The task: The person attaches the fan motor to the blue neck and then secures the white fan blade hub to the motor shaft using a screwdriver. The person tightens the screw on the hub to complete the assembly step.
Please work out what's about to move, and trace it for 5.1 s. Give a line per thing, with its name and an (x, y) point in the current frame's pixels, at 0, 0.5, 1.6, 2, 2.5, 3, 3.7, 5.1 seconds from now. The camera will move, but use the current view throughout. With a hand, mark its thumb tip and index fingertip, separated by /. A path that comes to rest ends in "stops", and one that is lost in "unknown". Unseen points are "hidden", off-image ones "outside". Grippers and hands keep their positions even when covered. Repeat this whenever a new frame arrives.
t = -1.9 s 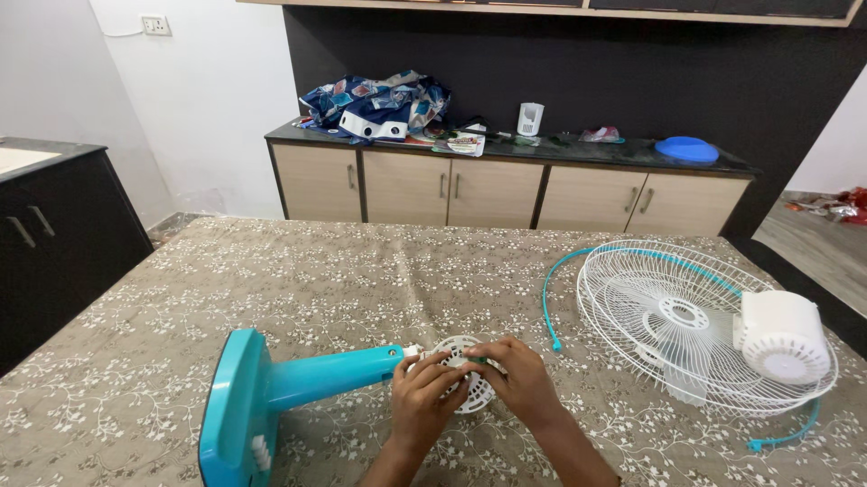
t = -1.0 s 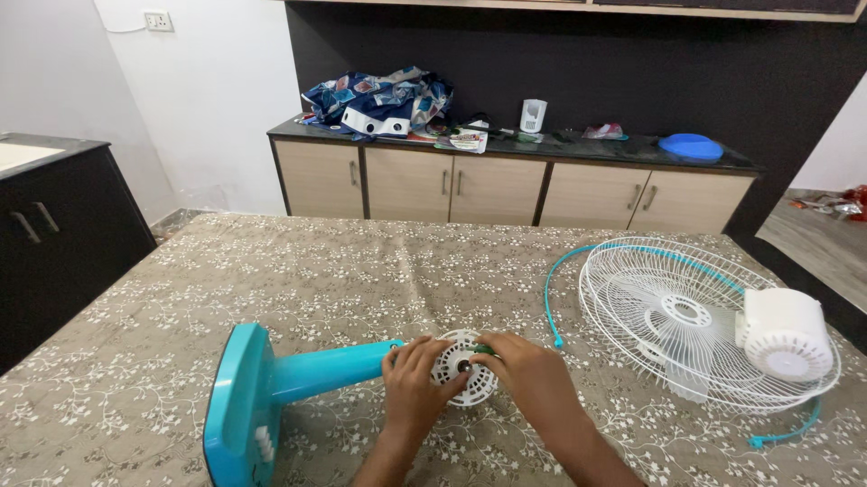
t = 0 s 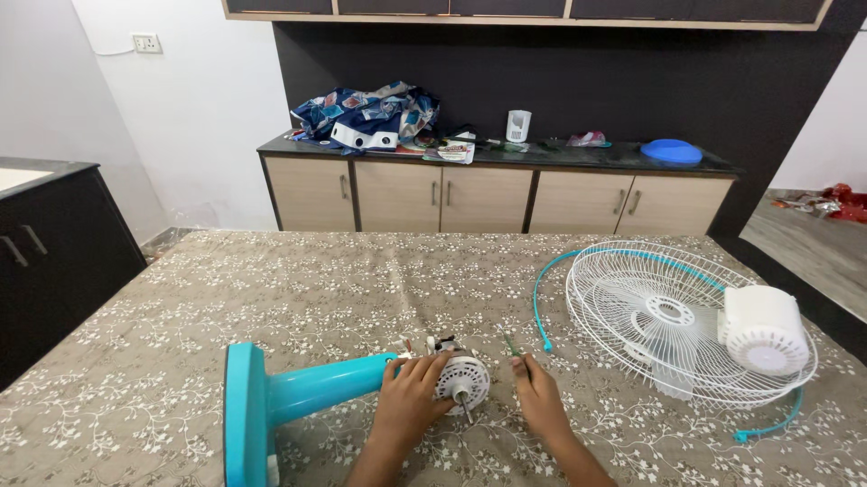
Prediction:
green-handled screwdriver: (515, 352) (499, 376) (510, 364) (521, 329) (506, 363) (501, 364) hidden hidden
fan motor with white perforated cover: (459, 380) (457, 377) (451, 367) (452, 367) (448, 365) (448, 366) stops
left hand: (453, 406)/(447, 353) (453, 400)/(454, 364) (453, 375)/(455, 363) stops
right hand: (512, 364)/(508, 372) (481, 390)/(490, 387) (502, 366)/(499, 348) (527, 331)/(516, 328) (497, 362)/(495, 359) (491, 364)/(490, 360) (464, 368)/(465, 345) (477, 381)/(469, 366)

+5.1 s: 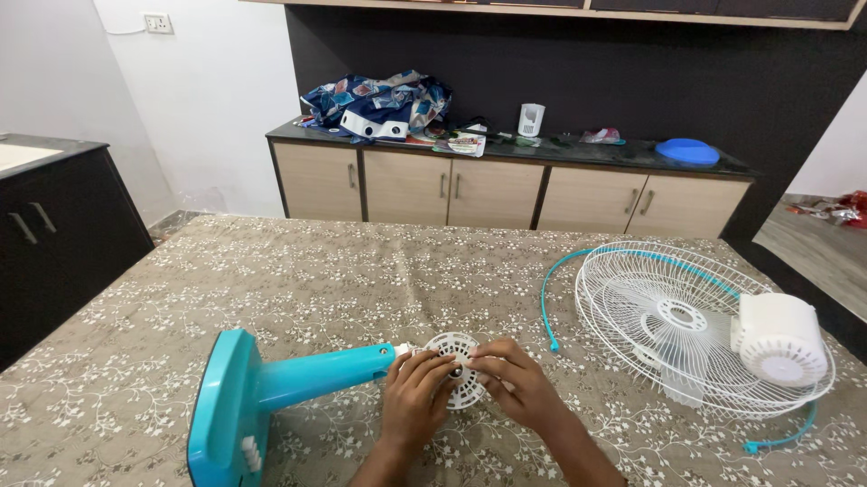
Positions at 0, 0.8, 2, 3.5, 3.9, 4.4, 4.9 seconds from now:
green-handled screwdriver: hidden hidden (476, 368) (485, 365) (499, 346) (513, 378) (509, 379)
right hand: (482, 381)/(474, 365) (480, 383)/(472, 366) (479, 376)/(477, 360) (477, 380)/(489, 358) (491, 352)/(501, 339) (503, 389)/(501, 380) (499, 389)/(504, 382)

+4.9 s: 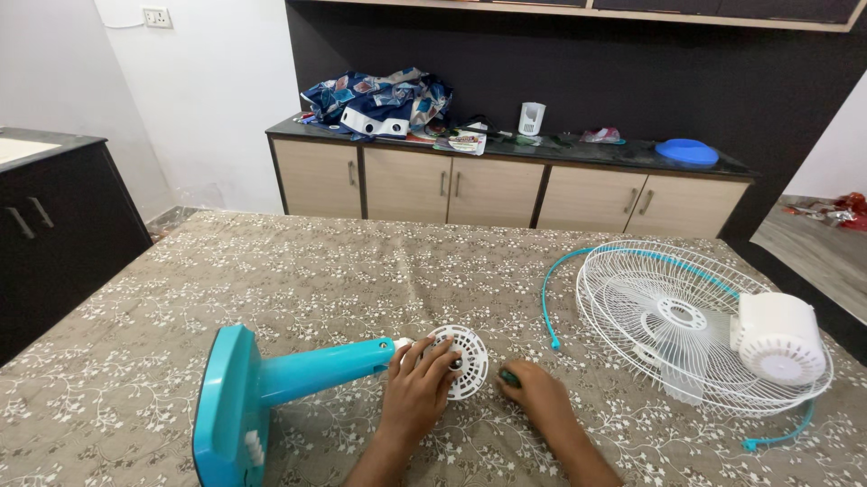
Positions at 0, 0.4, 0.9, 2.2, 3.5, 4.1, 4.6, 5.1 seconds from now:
green-handled screwdriver: (508, 376) (510, 374) (509, 379) (498, 372) (493, 386) (472, 395) (490, 373) (499, 368)
right hand: (498, 386)/(503, 379) (499, 381)/(505, 375) (502, 383)/(497, 371) (482, 379)/(485, 373) (478, 389)/(479, 384) (465, 401)/(459, 381) (482, 380)/(475, 372) (487, 373)/(491, 366)

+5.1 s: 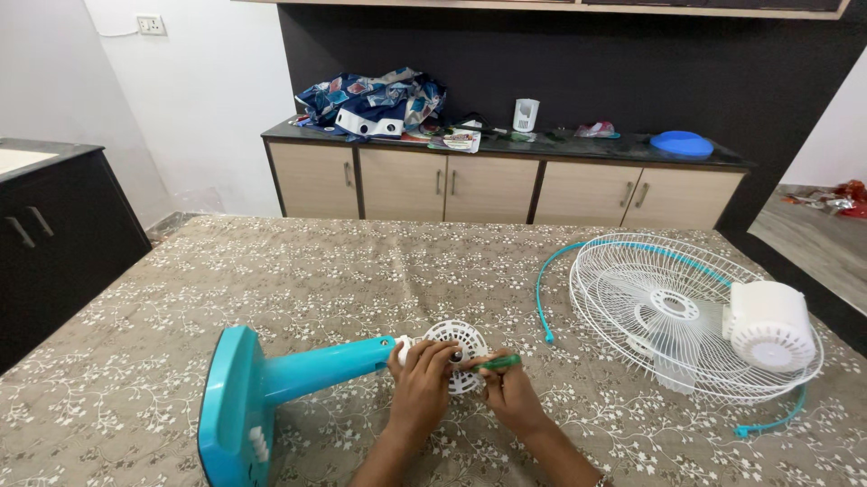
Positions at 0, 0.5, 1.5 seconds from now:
green-handled screwdriver: (494, 364) (497, 370) (475, 370)
right hand: (482, 369)/(487, 362) (485, 371)/(486, 365) (467, 380)/(476, 344)

